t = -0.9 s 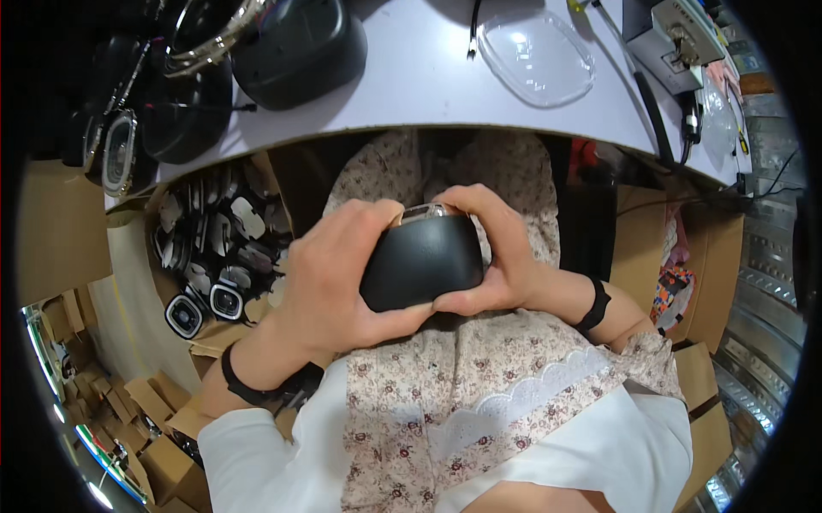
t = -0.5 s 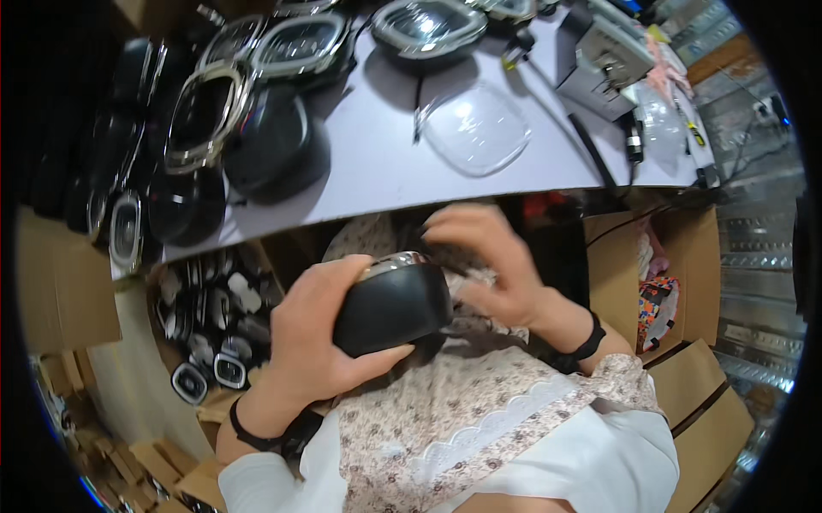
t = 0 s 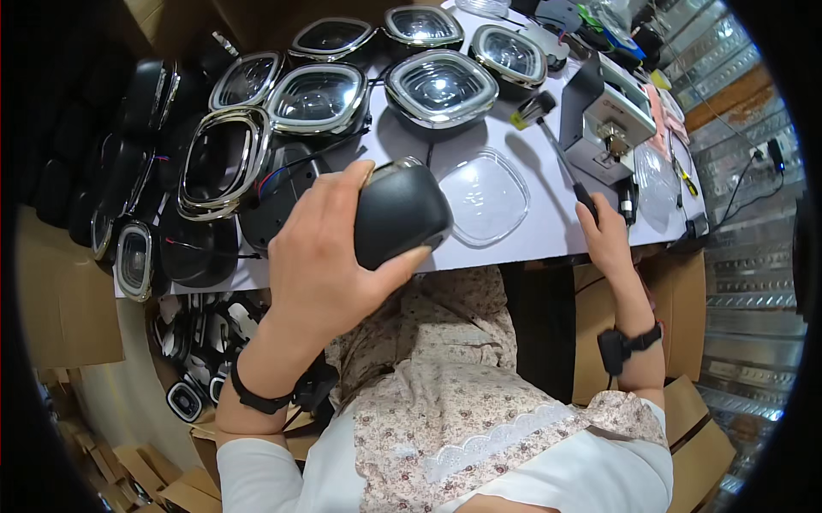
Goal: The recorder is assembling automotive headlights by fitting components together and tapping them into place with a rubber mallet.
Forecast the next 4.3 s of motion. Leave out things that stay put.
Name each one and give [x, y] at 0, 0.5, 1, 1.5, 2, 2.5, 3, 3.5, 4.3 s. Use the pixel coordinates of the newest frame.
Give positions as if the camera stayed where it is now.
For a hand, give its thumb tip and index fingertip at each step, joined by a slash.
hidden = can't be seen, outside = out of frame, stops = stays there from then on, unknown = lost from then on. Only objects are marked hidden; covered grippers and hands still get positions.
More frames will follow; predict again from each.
black headlight with chrome rim: [398, 214] [406, 220] [404, 216] [407, 217] [402, 218] [404, 217] [396, 222] [393, 253] [389, 214]
mallet with yellow tip and black grip: [565, 162] [533, 161] [561, 143] [554, 137] [551, 120] [551, 138] [580, 142] [560, 158] [516, 136]
left hand: [406, 250]/[373, 165] [409, 251]/[386, 173] [411, 246]/[386, 170] [410, 243]/[392, 171] [409, 246]/[386, 173] [412, 248]/[384, 175] [393, 254]/[372, 178] [389, 286]/[365, 208] [389, 250]/[369, 169]
right hand: [581, 206]/[588, 207] [596, 214]/[617, 213] [609, 208]/[635, 212] [615, 211]/[640, 210] [616, 211]/[642, 212] [621, 207]/[644, 212] [615, 190]/[623, 196] [581, 198]/[587, 199] [573, 189]/[593, 189]

